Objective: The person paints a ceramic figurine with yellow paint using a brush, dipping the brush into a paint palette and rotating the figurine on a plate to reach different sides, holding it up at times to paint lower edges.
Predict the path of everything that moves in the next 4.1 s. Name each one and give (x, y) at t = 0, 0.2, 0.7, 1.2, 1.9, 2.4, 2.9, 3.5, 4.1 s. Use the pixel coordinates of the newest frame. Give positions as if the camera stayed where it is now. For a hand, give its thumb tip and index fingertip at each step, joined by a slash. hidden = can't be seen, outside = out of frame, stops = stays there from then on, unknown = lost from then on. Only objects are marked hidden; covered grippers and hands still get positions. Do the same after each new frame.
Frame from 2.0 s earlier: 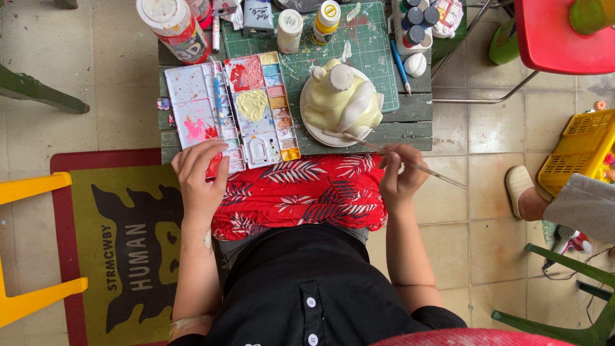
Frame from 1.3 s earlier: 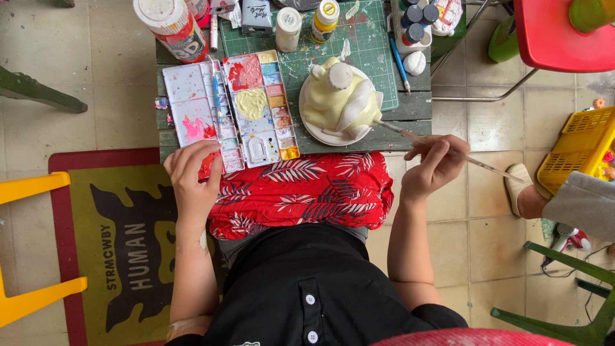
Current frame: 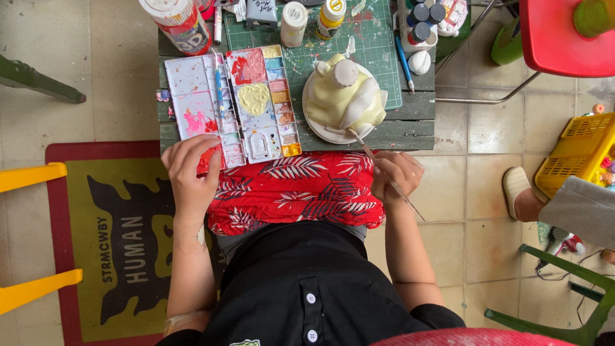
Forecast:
long pale wooden paintbrush: (386, 175) (381, 172) (437, 152) (465, 138) (464, 160) (410, 132) (405, 130) (374, 169) (428, 154)
left hand: (220, 151)/(215, 142) (219, 151)/(215, 143) (224, 152)/(221, 143) (286, 136)/(285, 122) (365, 82)/(355, 49) (305, 95)/(301, 70) (230, 133)/(225, 125) (244, 138)/(240, 129) (264, 142)/(262, 139)
right hand: (374, 158)/(376, 158) (371, 158)/(373, 158) (433, 143)/(428, 139) (469, 132)/(461, 130) (475, 156)/(464, 154) (409, 127)/(407, 125) (404, 122)/(403, 117) (361, 150)/(362, 148) (443, 156)/(438, 147)

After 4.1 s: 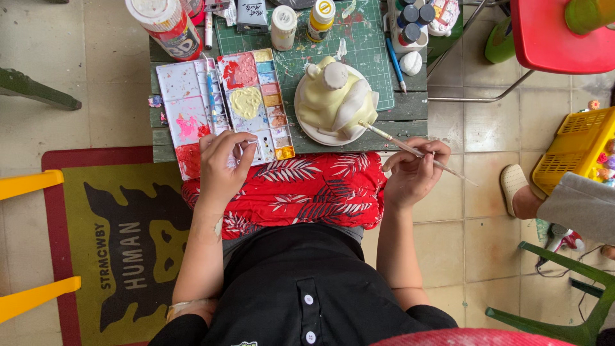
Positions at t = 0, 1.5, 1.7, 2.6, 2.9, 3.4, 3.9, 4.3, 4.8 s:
long pale wooden paintbrush: (419, 154) (434, 153) (432, 161) (420, 169) (407, 175) (329, 164) (292, 144) (341, 147) (435, 169)
left hand: (255, 145)/(252, 142) (264, 158)/(272, 144) (298, 134)/(299, 115) (322, 101)/(330, 70) (317, 108)/(321, 79) (188, 132)/(183, 120) (184, 141)/(178, 129) (230, 139)/(228, 125) (336, 93)/(336, 63)
right hand: (433, 155)/(428, 146) (440, 159)/(435, 150) (438, 159)/(433, 156) (424, 167)/(423, 161) (405, 170)/(406, 167) (325, 161)/(324, 157) (288, 141)/(287, 136) (344, 151)/(347, 146) (440, 164)/(432, 163)

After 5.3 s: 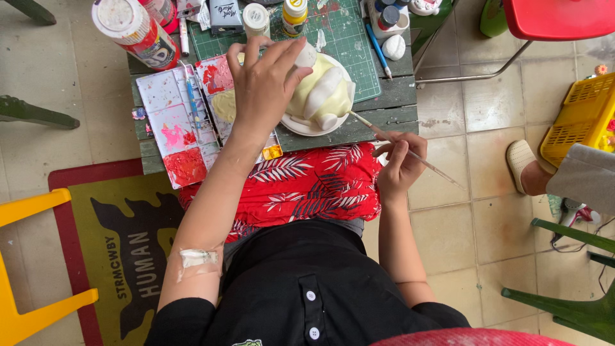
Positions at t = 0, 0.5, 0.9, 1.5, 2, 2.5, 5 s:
pale yellow ceramic figurine with round white plate-like base: (317, 90) (313, 78) (312, 73) (312, 68) (311, 71) (314, 92) (287, 69)
long pale wooden paintbrush: (403, 147) (423, 115) (418, 120) (391, 98) (381, 107) (404, 132) (175, 74)
left hand: (309, 71)/(302, 40) (306, 39)/(302, 9) (304, 31)/(304, 2) (305, 23)/outside (302, 25)/outside (307, 66)/(297, 34) (157, 88)/(146, 74)
right hand: (404, 141)/(399, 140) (425, 111)/(415, 110) (413, 111)/(404, 109) (366, 114)/(375, 115) (363, 114)/(365, 109) (391, 130)/(393, 115) unknown

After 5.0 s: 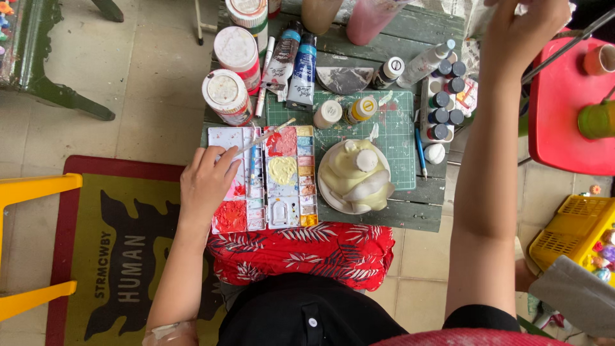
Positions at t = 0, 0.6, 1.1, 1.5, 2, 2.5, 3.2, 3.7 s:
pale yellow ceramic figurine with round white plate-like base: (356, 176) (376, 195) (370, 184) (371, 180) (374, 180) stops
thin reddish paintbrush: hidden (437, 256) (409, 252) (410, 256) (414, 258) (417, 249) (429, 255) (415, 258)
left hand: (239, 161)/(235, 149) (387, 182)/(386, 163) (387, 159)/(380, 153) (390, 147)/(384, 144) (391, 146)/(389, 142) (393, 146)/(393, 138) stops

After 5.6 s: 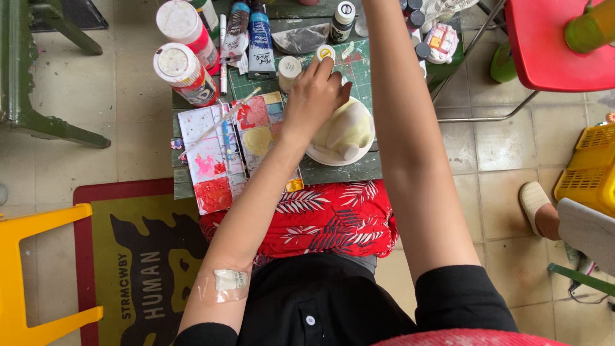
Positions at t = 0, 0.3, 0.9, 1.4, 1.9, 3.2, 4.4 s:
pale yellow ceramic figurine with round white plate-like base: (341, 129) (339, 121) (340, 115) stops
thin reddish paintbrush: hidden hidden (422, 161) (418, 168) (413, 177) (405, 163) (430, 158)
left hand: (347, 85)/(333, 85) (343, 76)/(330, 76) (347, 67)/(334, 68) (344, 66)/(335, 65) (345, 67)/(335, 65) (343, 65)/(341, 57) (343, 68)/(337, 64)
right hand: outside (500, 48)/(491, 41) (437, 171)/(434, 167) (428, 181)/(427, 177) (429, 185)/(423, 177) (411, 171)/(408, 172) (450, 170)/(440, 164)

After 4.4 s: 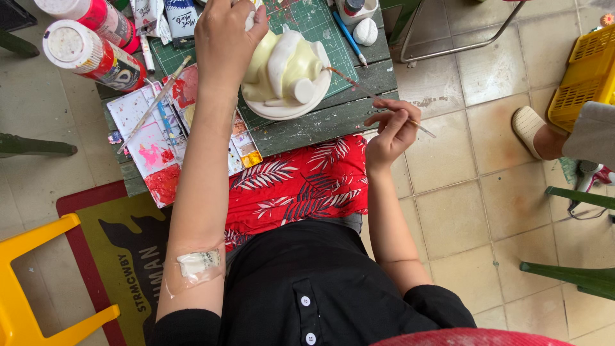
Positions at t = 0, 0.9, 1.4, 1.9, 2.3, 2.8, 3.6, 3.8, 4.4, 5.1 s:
pale yellow ceramic figurine with round white plate-like base: (285, 69) (287, 92) (272, 88) (272, 88) (267, 91) (285, 73) (271, 65) stops
long pale wooden paintbrush: (154, 105) (154, 105) (154, 105) (154, 105) (154, 105) (154, 105) (154, 105) (153, 104) (231, 117) (289, 138)
thin reddish paintbrush: (381, 102) (374, 122) outside hidden hidden hidden hidden hidden hidden hidden
left hand: (258, 12)/(250, 9) (274, 51)/(262, 41) (227, 114)/(197, 83) (192, 141)/(177, 128) (210, 141)/(197, 127) (186, 132)/(171, 121) (124, 147)/(112, 139) (123, 142)/(113, 135) (199, 203)/(186, 183) (157, 183)/(155, 172)
right hand: (403, 112)/(393, 106) (394, 134)/(384, 130) outside unknown

